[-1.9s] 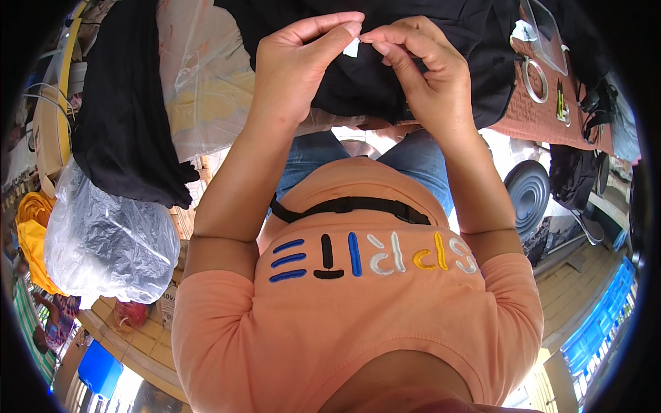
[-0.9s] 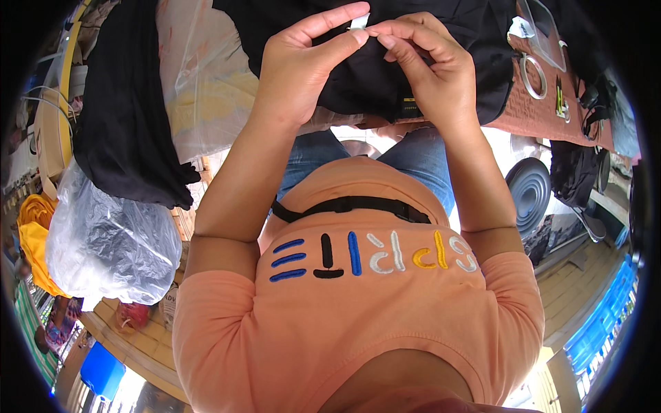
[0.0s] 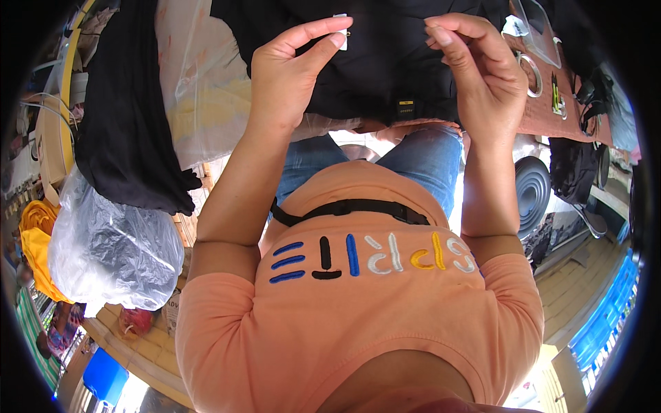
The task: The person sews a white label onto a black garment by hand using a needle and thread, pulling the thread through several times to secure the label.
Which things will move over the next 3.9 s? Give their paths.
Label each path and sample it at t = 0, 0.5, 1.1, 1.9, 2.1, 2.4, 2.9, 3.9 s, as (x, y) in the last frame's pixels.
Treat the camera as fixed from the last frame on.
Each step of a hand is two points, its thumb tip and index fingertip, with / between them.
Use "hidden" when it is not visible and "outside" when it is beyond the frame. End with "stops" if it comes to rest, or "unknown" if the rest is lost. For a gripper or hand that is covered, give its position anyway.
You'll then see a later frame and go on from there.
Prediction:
small white label with gold loop: (342, 32) (332, 29) (325, 32) (332, 26) (327, 22) (328, 26) (351, 43) (359, 48)
sewing needle with thread: (426, 25) hidden hidden hidden hidden hidden (375, 51) (375, 47)
left hand: (344, 38)/(343, 21) (332, 33)/(333, 23) (326, 35)/(325, 24) (330, 23)/(331, 13) (326, 24)/(327, 13) (328, 29)/(327, 18) (351, 45)/(351, 25) (355, 45)/(358, 28)
right hand: (438, 35)/(435, 22) (454, 36)/(453, 29) (520, 61)/(519, 47) (539, 114)/(529, 108) (562, 164)/(568, 156) (551, 216)/(554, 187) (395, 65)/(389, 51) (396, 60)/(389, 47)

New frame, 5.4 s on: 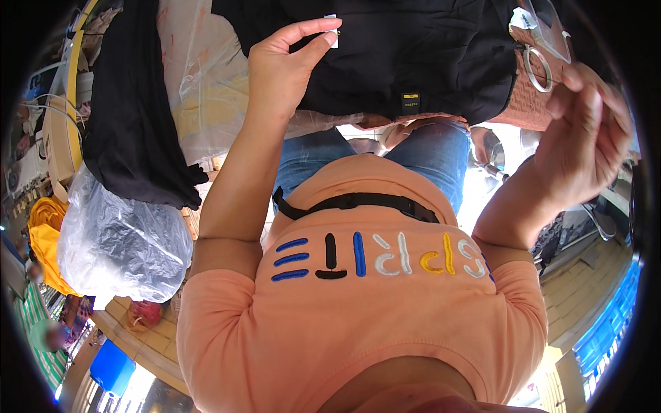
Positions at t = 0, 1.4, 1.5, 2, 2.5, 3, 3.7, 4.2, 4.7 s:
small white label with gold loop: (333, 32) (354, 44) (355, 44) (357, 44) (360, 45) (362, 42) (360, 32) (361, 35) (363, 37)
sewing needle with thread: hidden (376, 54) (374, 49) (372, 46) (375, 47) (370, 40) hidden hidden (383, 40)
left hand: (334, 37)/(336, 23) (351, 47)/(355, 30) (352, 47)/(356, 30) (352, 47)/(357, 30) (355, 49)/(360, 30) (361, 45)/(362, 30) (361, 36)/(360, 20) unknown
right hand: (591, 96)/(595, 83) (396, 65)/(387, 49) (395, 63)/(386, 48) (397, 62)/(386, 45) (399, 61)/(387, 47) (377, 48)/(377, 35) outside unknown

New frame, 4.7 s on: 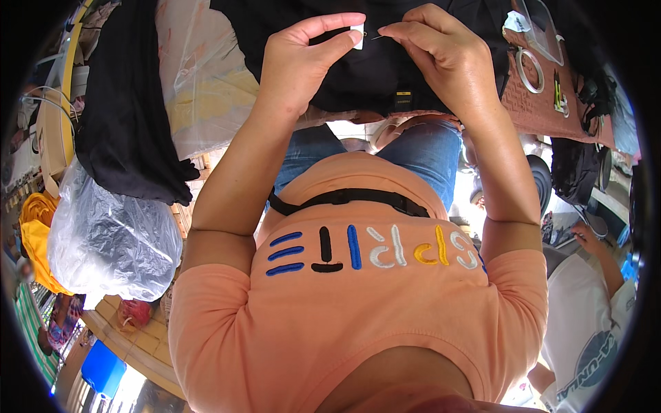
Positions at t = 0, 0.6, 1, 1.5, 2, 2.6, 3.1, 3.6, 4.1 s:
sewing needle with thread: (377, 37) (366, 51) (412, 25) (429, 6) (460, 7) (508, 15) (553, 59) (541, 95) hidden
left hand: (360, 37)/(361, 21) (359, 39)/(359, 22) (360, 38)/(360, 23) (353, 44)/(353, 29) (350, 43)/(350, 29) (351, 44)/(352, 31) (352, 43)/(352, 30) (349, 41)/(348, 28) (348, 40)/(347, 26)
right hand: (406, 35)/(395, 27) (397, 46)/(386, 38) (436, 21)/(429, 15) outside unknown

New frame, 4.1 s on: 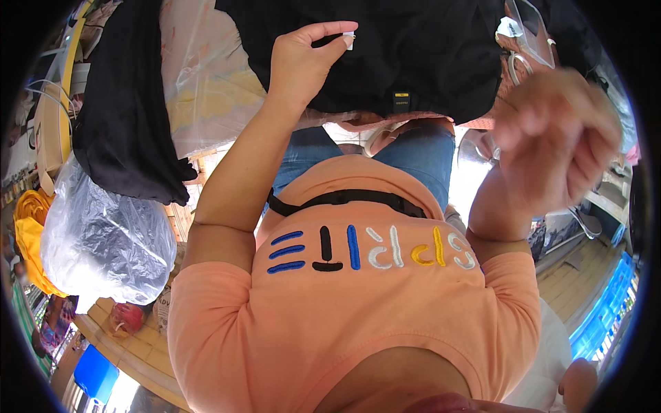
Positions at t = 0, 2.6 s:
right hand: (566, 112)/(561, 85) (398, 65)/(390, 50)

